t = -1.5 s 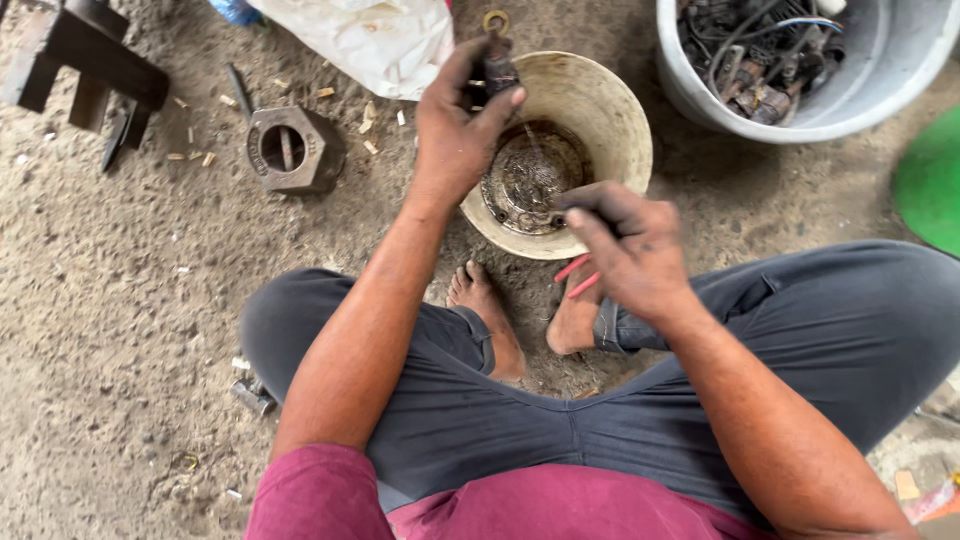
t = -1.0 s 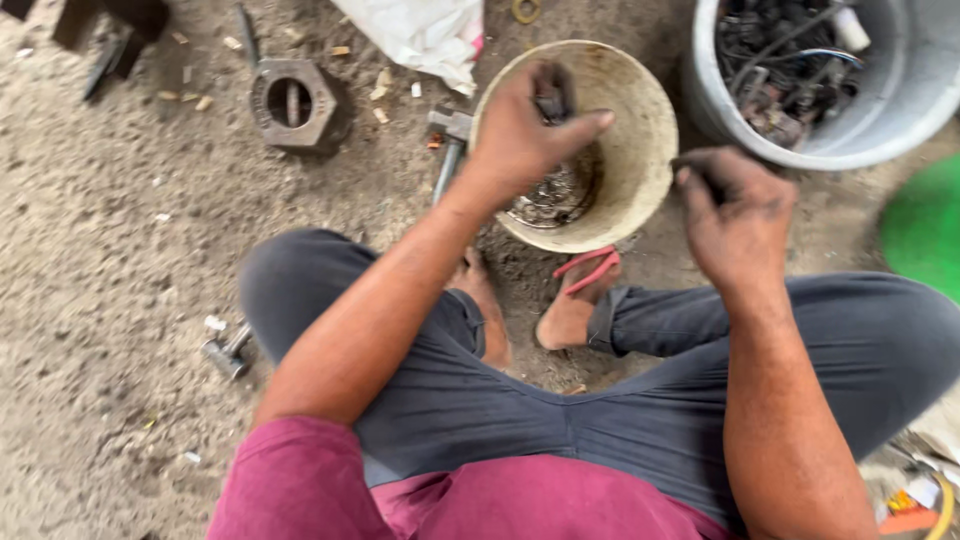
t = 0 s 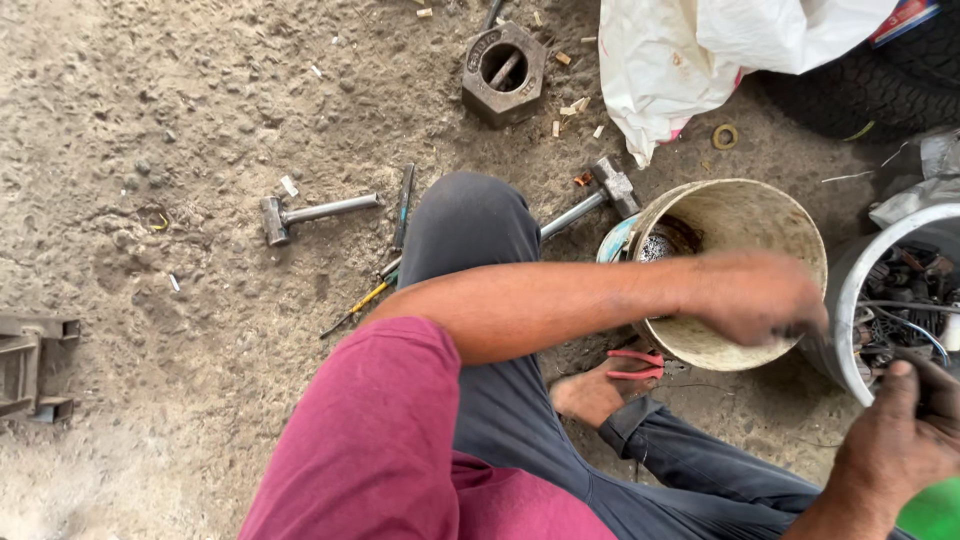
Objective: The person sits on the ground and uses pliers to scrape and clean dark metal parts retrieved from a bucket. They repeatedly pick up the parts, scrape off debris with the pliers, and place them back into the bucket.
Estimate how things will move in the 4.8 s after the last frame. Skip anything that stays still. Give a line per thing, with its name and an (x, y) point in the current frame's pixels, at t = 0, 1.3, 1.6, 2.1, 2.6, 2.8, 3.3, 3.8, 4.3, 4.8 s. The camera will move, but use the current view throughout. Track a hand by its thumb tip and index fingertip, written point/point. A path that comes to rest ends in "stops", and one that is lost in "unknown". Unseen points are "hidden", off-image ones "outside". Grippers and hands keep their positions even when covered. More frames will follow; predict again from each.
dark metal motor armature: hidden (768, 333) (766, 329) (762, 321) (758, 311) (805, 304) (753, 339) (770, 341) (762, 210) (789, 230)
left hand: (782, 330)/(812, 345) (820, 367)/(827, 366) (818, 309)/(824, 306) (772, 315)/(801, 315) (783, 341)/(804, 338) (800, 327)/(838, 309) (805, 359)/(840, 351) (848, 352)/(833, 340) (806, 229)/(762, 202) (771, 260)/(817, 209)
right hand: (894, 372)/(897, 361) (765, 324)/(771, 310) (775, 344)/(779, 331) (863, 335)/(863, 320) (806, 330)/(807, 317) (788, 333)/(779, 338) (831, 352)/(815, 336) (849, 337)/(829, 318) (860, 344)/(850, 344) (888, 375)/(878, 378)

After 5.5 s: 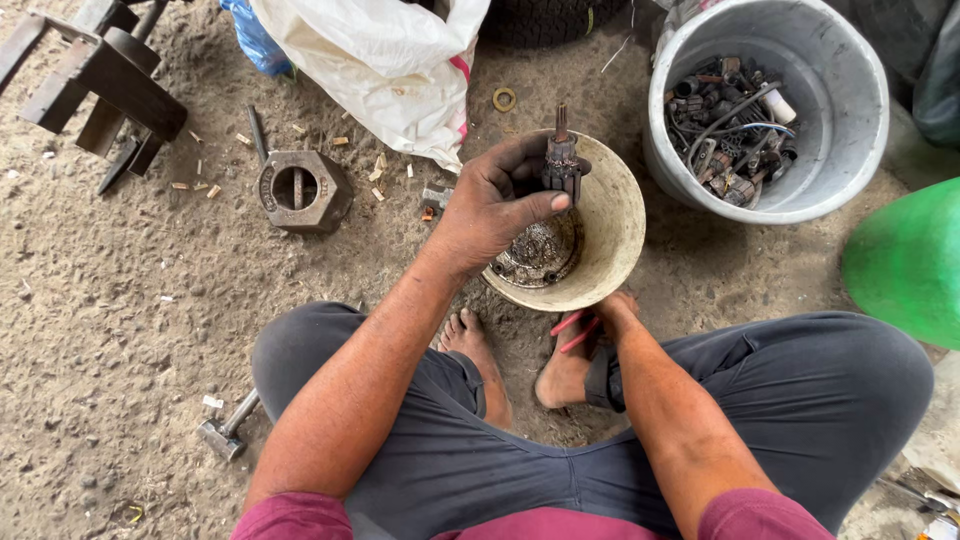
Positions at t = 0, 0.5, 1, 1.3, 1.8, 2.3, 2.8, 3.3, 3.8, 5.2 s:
dark metal motor armature: (561, 165) (548, 165) (541, 183) (557, 184) (555, 188) (551, 199) (558, 193) (558, 204) stops
red-handled pliers: (581, 326) (665, 266) (649, 236) (649, 235) (636, 245) (627, 249) (638, 244) (630, 250) (628, 263) (629, 260)
left hand: (567, 202)/(563, 137) (573, 198)/(549, 142) (572, 218)/(555, 142) (567, 220)/(559, 153) (574, 229)/(555, 158) (574, 234)/(559, 160) (567, 227)/(562, 168) (573, 236)/(562, 172) stops
right hand: (592, 288)/(586, 306) (667, 246)/(678, 210) (622, 256)/(619, 246) (611, 261)/(610, 250) (598, 273)/(607, 266) (591, 278)/(602, 264) (602, 271)/(618, 258) (604, 283)/(627, 261) (593, 300)/(613, 289) (606, 292)/(623, 273)

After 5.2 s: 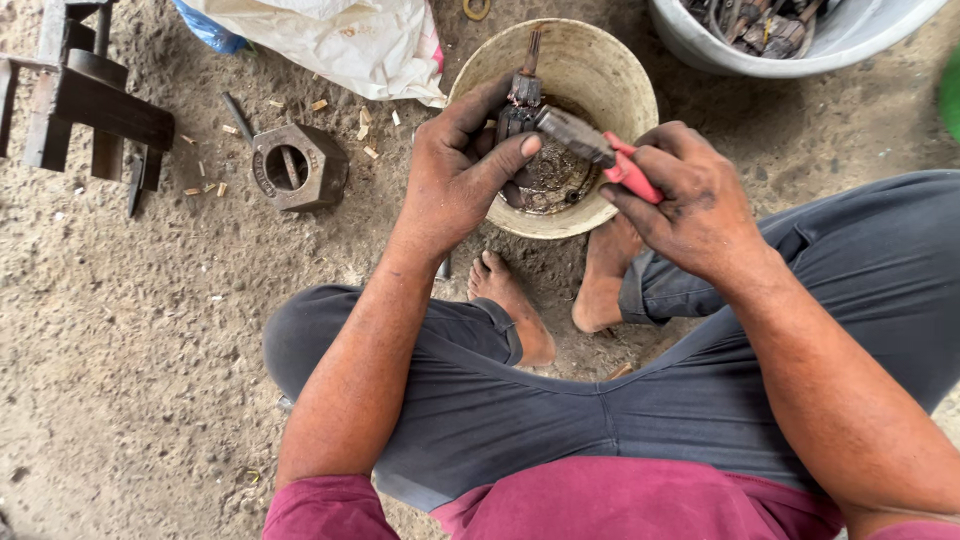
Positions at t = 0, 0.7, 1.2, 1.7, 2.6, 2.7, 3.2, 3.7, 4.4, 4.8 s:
dark metal motor armature: (518, 114) (523, 120) (526, 116) (439, 52) (448, 48) (452, 62) (506, 76) (483, 57) (360, 16) (495, 79)
red-handled pliers: (607, 156) (612, 159) (603, 176) (572, 207) (599, 233) stops
thin copper wire: hidden hidden hidden (491, 130) (516, 137) (519, 137) (532, 141) (584, 115) (498, 114) (537, 113)
left hand: (533, 145)/(516, 77) (546, 144)/(524, 82) (531, 139)/(524, 78) (442, 60)/(420, 15) (480, 54)/(441, 8) (497, 79)/(451, 41) (541, 85)/(518, 59) (440, 36)/(482, 52) (377, 13)/(350, 12) (531, 83)/(495, 59)
right hand: (607, 197)/(624, 169) (619, 200)/(638, 168) (590, 219)/(595, 207) (567, 248)/(570, 224) (685, 104)/(702, 107) (718, 43)/(728, 40) (555, 154)/(544, 148) (631, 117)/(617, 114) (585, 182)/(568, 164) (575, 169)/(596, 113)

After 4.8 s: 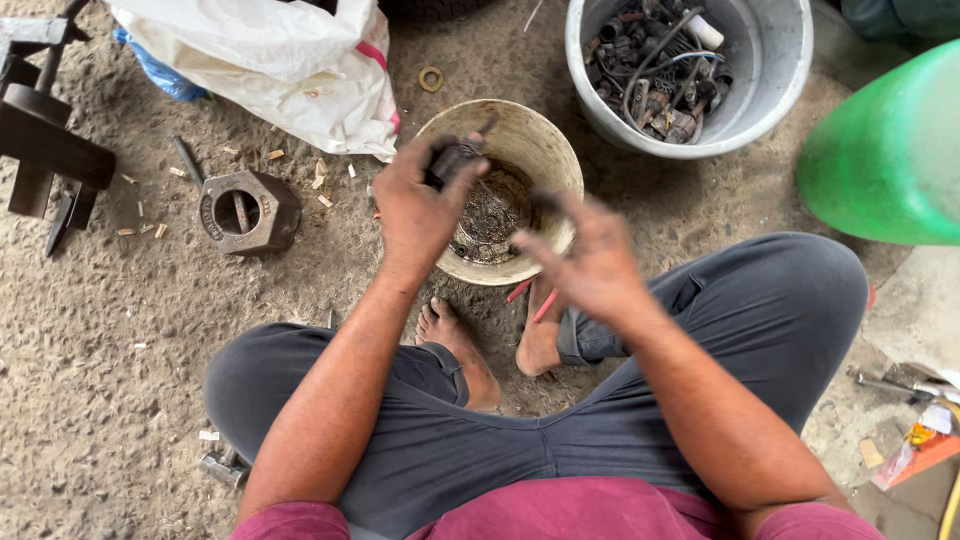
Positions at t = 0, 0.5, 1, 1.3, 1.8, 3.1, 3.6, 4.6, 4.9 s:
dark metal motor armature: (454, 158) (481, 182) (440, 165) (461, 185) (405, 147) (469, 202) (437, 142) (461, 171) (430, 154)
thin copper wire: (489, 186) (525, 187) (497, 175) (498, 190) (453, 215) (501, 201) (488, 187) (493, 195) (466, 218)
left hand: (484, 163)/(455, 142) (472, 168)/(484, 170) (410, 128)/(446, 162) (464, 158)/(466, 183) (406, 131)/(406, 143) (463, 154)/(479, 180) (431, 140)/(427, 130) (461, 162)/(467, 150) (453, 147)/(413, 140)
right hand: (520, 235)/(537, 190) (558, 192)/(547, 188) (544, 189)/(535, 186) (527, 208)/(523, 186) (473, 259)/(471, 251) (503, 217)/(505, 198) (513, 214)/(513, 209) (514, 207)/(506, 193) (481, 246)/(481, 240)

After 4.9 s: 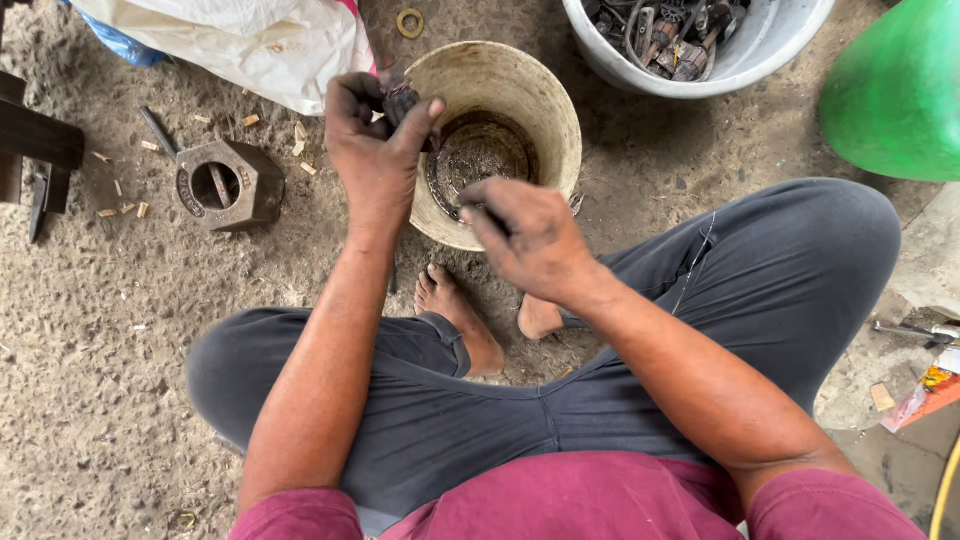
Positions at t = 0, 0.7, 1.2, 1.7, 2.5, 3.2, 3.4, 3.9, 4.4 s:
dark metal motor armature: (403, 108) (452, 139) (448, 157) (478, 152) (480, 228) (451, 181) (472, 218) (480, 192) (487, 173)
thin copper wire: (447, 180) (526, 137) (528, 117) (524, 158) (519, 212) (471, 225) (525, 191) hidden hidden
left hand: (429, 98)/(383, 92) (470, 132)/(470, 86) (489, 150)/(486, 144) (518, 168)/(526, 138) (503, 235)/(515, 211) (469, 175)/(476, 142) (493, 229)/(507, 206) (508, 205)/(519, 186) (508, 178)/(518, 148)
right hand: (465, 211)/(465, 204) (551, 148)/(561, 133) (573, 108)/(573, 94) (529, 178)/(528, 178) (511, 185)/(508, 171) (472, 239)/(475, 225) (523, 172)/(530, 158) (533, 174)/(521, 143) (508, 164)/(496, 167)

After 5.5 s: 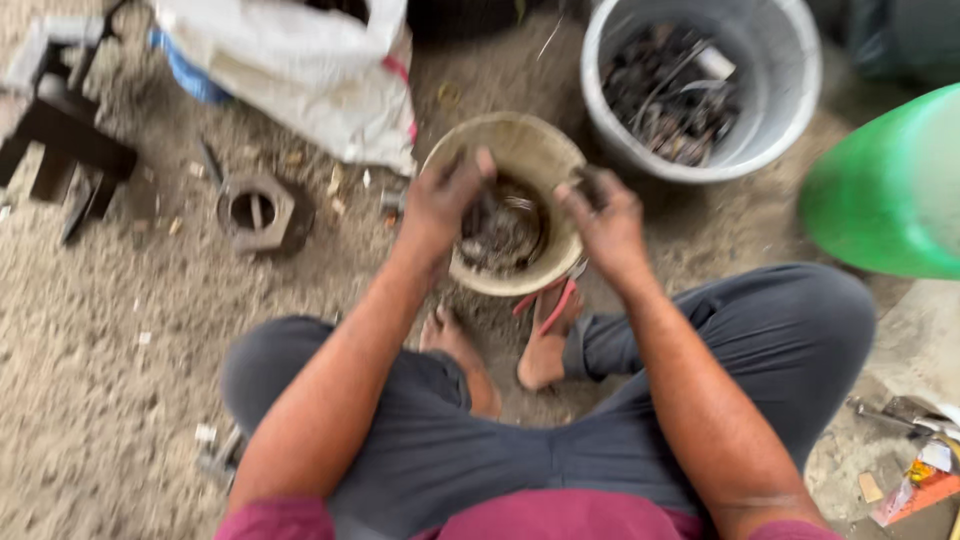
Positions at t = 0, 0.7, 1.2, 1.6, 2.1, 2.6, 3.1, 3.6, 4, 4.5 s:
dark metal motor armature: (471, 202) (481, 160) (488, 151) (483, 158) (470, 159) (482, 153) (485, 159) (480, 169) stops
red-handled pliers: (555, 297) (545, 298) (593, 267) (620, 167) (548, 189) (542, 199) (551, 197) (553, 203) (552, 212) (566, 204)
left hand: (487, 158)/(490, 163) (483, 197)/(479, 114) (503, 186)/(485, 113) (511, 192)/(483, 124) (498, 185)/(471, 124) (494, 182)/(470, 125) (497, 192)/(479, 135) (495, 202)/(480, 142) (493, 197)/(478, 141) (494, 199)/(484, 150)
right hand: (561, 190)/(573, 171) (543, 278)/(554, 278) (596, 233)/(598, 241) (612, 214)/(603, 197) (553, 238)/(557, 233) (549, 245)/(558, 234) (558, 242)/(568, 219) (555, 255)/(570, 226) (543, 261)/(553, 255) (558, 257)/(573, 225)

